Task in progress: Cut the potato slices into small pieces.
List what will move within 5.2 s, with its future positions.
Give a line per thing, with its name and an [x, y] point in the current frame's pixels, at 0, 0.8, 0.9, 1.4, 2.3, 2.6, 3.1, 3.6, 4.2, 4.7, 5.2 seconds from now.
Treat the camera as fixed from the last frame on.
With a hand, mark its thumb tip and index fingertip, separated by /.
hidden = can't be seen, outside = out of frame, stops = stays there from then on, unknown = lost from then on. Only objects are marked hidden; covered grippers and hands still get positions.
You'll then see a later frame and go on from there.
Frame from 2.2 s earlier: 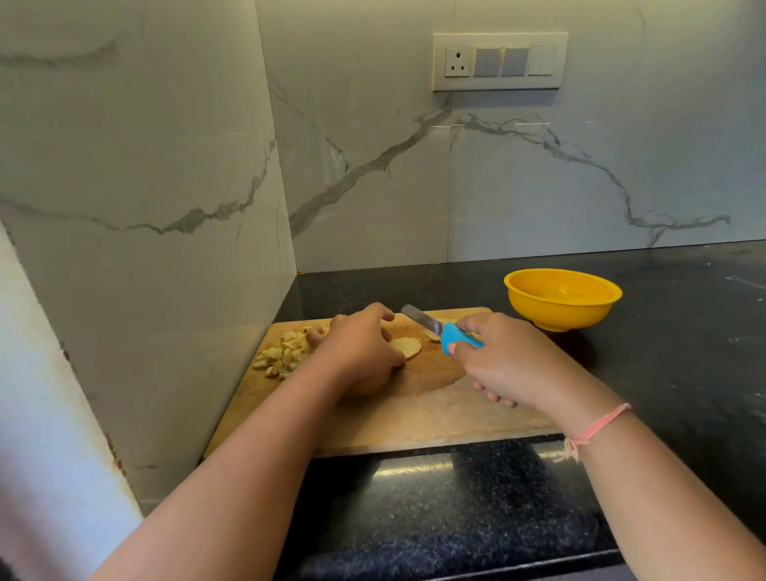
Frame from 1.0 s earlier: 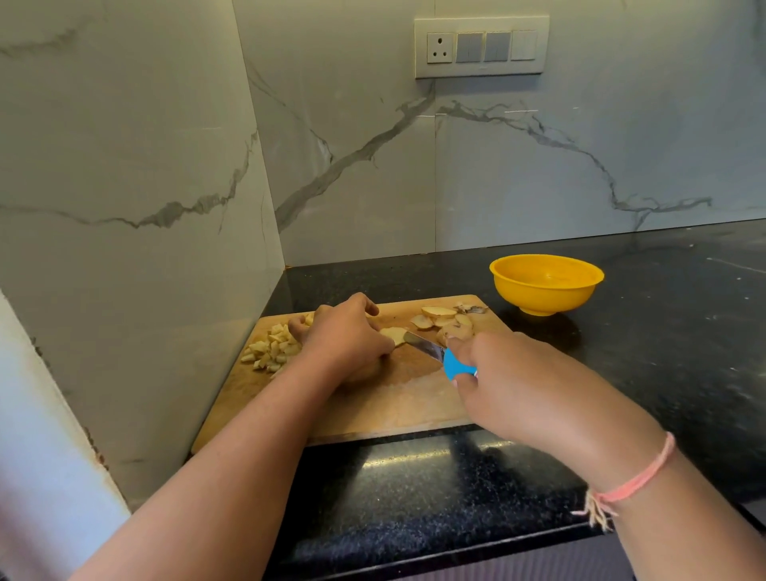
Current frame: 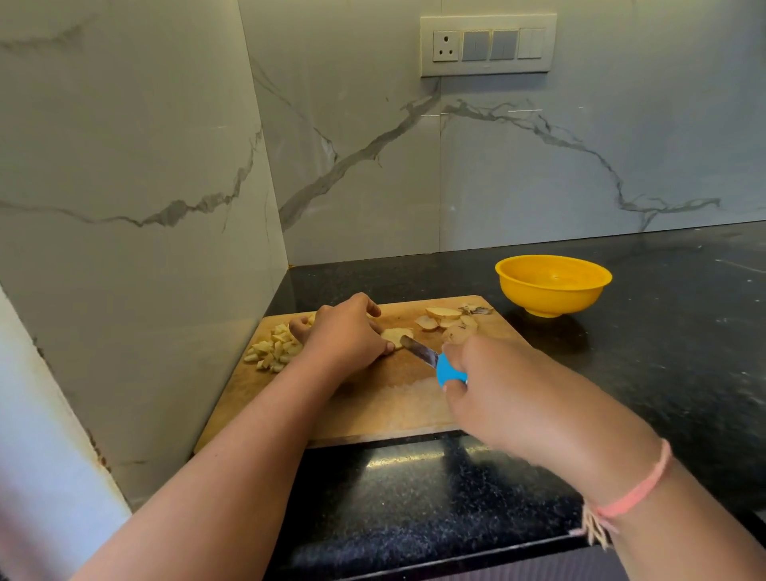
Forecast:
knife with blue handle: [444, 365] [417, 345] [423, 353] [437, 354] [428, 373] [441, 365] [408, 300] [404, 292] [407, 288] [403, 296] [415, 288]
left hand: [393, 336]/[379, 310] [384, 340]/[373, 305] [382, 339]/[373, 306] [385, 346]/[373, 314] [376, 338]/[368, 304] [378, 338]/[374, 305] [382, 333]/[382, 310] [405, 335]/[380, 314] [400, 328]/[383, 307] [395, 332]/[390, 305] [392, 330]/[382, 306]
right hand: [439, 375]/[430, 346] [412, 351]/[410, 336] [417, 360]/[415, 345] [423, 365]/[424, 336] [423, 392]/[420, 370] [431, 373]/[426, 345] [411, 306]/[413, 315] [402, 294]/[408, 302] [406, 289]/[410, 298] [402, 298]/[405, 304] [406, 285]/[414, 295]

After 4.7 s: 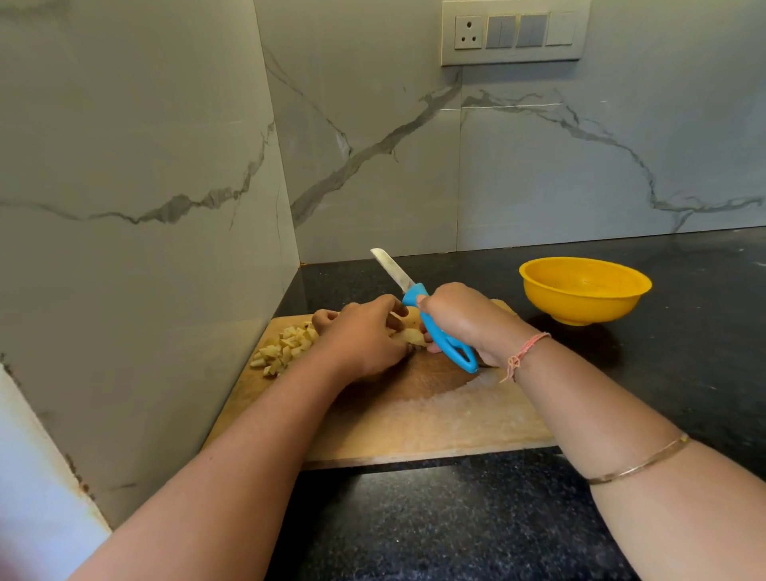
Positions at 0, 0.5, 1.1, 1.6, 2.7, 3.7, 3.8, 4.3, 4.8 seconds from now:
knife with blue handle: [419, 300] [433, 291] [435, 341] [450, 364] [422, 344] [424, 348] [416, 348] [430, 372] [444, 347]
left hand: [410, 338]/[405, 308] [407, 336]/[396, 309] [406, 333]/[397, 308] [407, 333]/[397, 314] [400, 326]/[400, 333] [394, 325]/[387, 306] [395, 323]/[385, 300] [394, 325]/[384, 302] [390, 328]/[382, 310]
right hand: [418, 301]/[421, 307] [423, 288]/[431, 299] [438, 348]/[432, 341] [445, 375]/[440, 349] [420, 351]/[419, 344] [422, 351]/[421, 348] [412, 356]/[415, 354] [426, 388]/[427, 374] [443, 348]/[437, 327]

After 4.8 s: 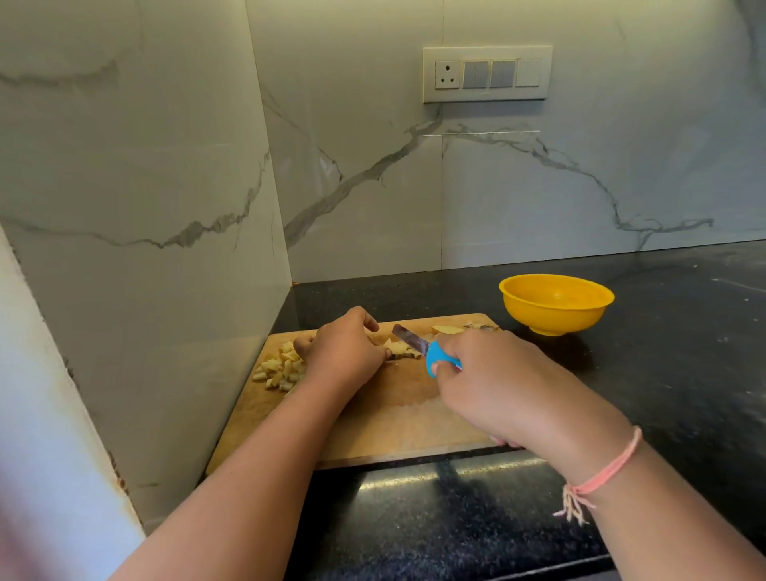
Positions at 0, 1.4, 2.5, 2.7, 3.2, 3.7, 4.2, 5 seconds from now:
knife with blue handle: [434, 355] [429, 380] [399, 365] [401, 369] [437, 367] [394, 364] [448, 372] [478, 331]
potato slice: [399, 349] [396, 348] [393, 347] [394, 347] [389, 350] [374, 354] stops
left hand: [383, 341]/[376, 324] [368, 339]/[373, 318] [370, 341]/[369, 317] [369, 341]/[369, 316] [369, 329]/[376, 320] [347, 324]/[358, 319] [366, 306]/[372, 304] [382, 321]/[383, 324]
right hand: [433, 355]/[427, 337] [427, 386]/[422, 366] [397, 375]/[404, 359] [401, 380]/[403, 346] [433, 366]/[432, 347] [399, 395]/[403, 386] [438, 371]/[443, 371] [484, 328]/[476, 325]

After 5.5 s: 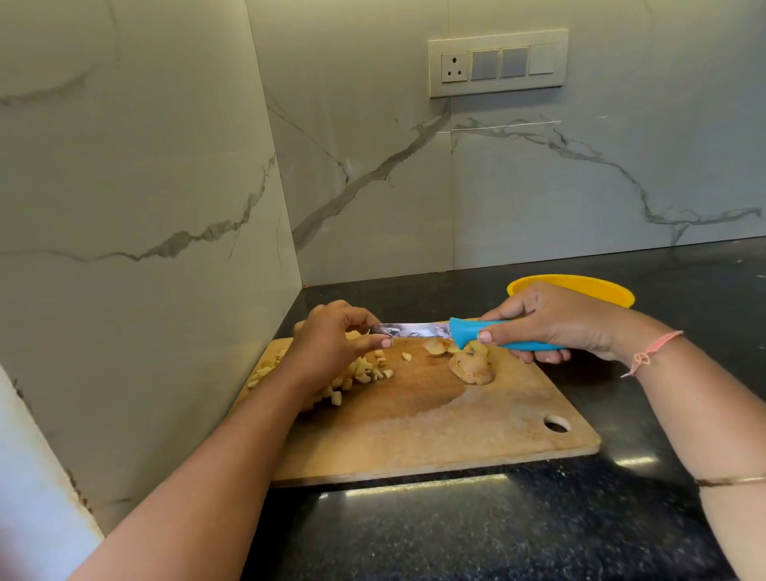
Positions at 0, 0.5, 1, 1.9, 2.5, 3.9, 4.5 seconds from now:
knife with blue handle: [462, 332] [479, 305] [473, 301] [482, 289] [484, 285] [444, 363] [445, 377]
potato slice: [452, 336] [452, 336] [452, 336] [447, 324] [434, 312] [404, 360] [400, 362]
left hand: [395, 334]/[390, 326] [437, 357]/[441, 348] [396, 351]/[403, 328] [441, 318]/[444, 313] [439, 299]/[429, 294] [413, 360]/[396, 325] [410, 358]/[394, 326]
right hand: [475, 332]/[461, 327] [488, 307]/[484, 309] [481, 303]/[480, 311] [489, 291]/[494, 303] [491, 290]/[495, 301] [441, 355]/[444, 324] [438, 369]/[441, 325]

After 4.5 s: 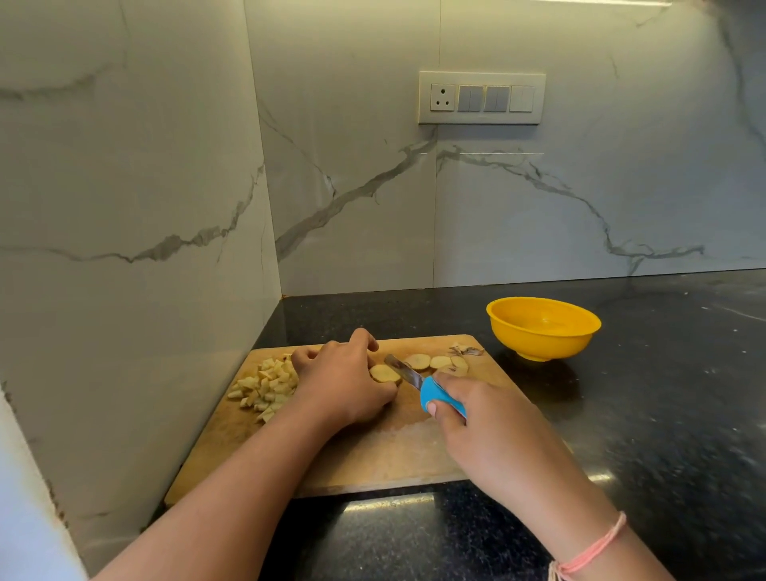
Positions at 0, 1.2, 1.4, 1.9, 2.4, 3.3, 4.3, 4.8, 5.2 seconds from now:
knife with blue handle: [431, 391] [402, 374] [417, 391] [451, 395] [409, 383] [393, 372] [403, 391] [399, 393] [437, 415]
left hand: [394, 371]/[378, 339] [390, 370]/[371, 343] [391, 370]/[369, 344] [385, 375]/[368, 345] [384, 372]/[365, 341] [383, 364]/[367, 342] [379, 365]/[362, 338] [377, 364]/[360, 337] [378, 368]/[368, 339]
right hand: [426, 382]/[428, 340] [420, 421]/[412, 386] [419, 424]/[423, 393] [440, 399]/[438, 369] [412, 399]/[411, 378] [406, 405]/[397, 369] [399, 399]/[402, 370] [397, 410]/[396, 391] [431, 419]/[425, 382]

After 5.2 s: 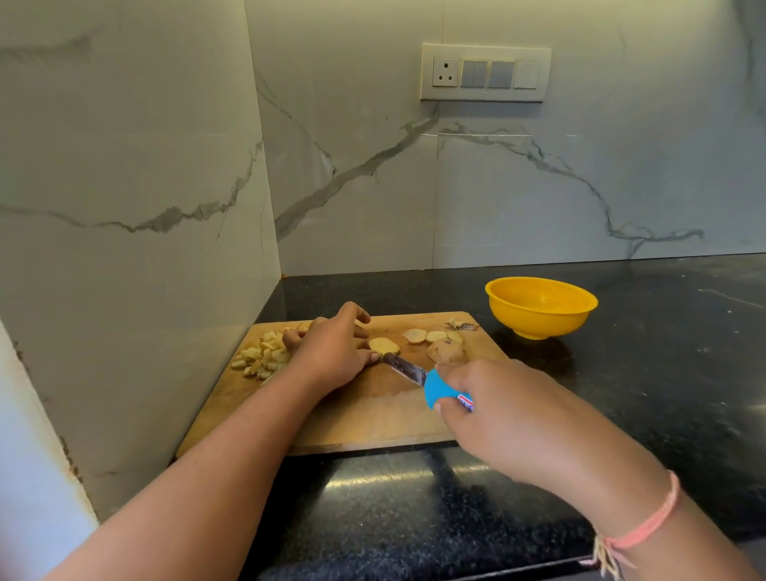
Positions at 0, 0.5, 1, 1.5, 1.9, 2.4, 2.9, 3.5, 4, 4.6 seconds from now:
knife with blue handle: [434, 386] [444, 310] [436, 319] [433, 327] [435, 341] [439, 346] [447, 358] [440, 382] [444, 404] [447, 389]
left hand: [377, 344]/[368, 315] [385, 346]/[404, 326] [389, 340]/[387, 329] [401, 340]/[380, 330] [386, 364]/[387, 343] [387, 355]/[397, 329] [395, 353]/[395, 333] [394, 359]/[398, 332] [396, 355]/[394, 331] [386, 356]/[388, 328]
right hand: [429, 388]/[424, 354] [448, 306]/[445, 298] [439, 315]/[439, 306] [437, 320]/[445, 297] [440, 332]/[441, 315] [441, 337]/[444, 319] [448, 347]/[447, 327] [438, 380]/[437, 348] [444, 411]/[435, 370] [450, 385]/[445, 342]

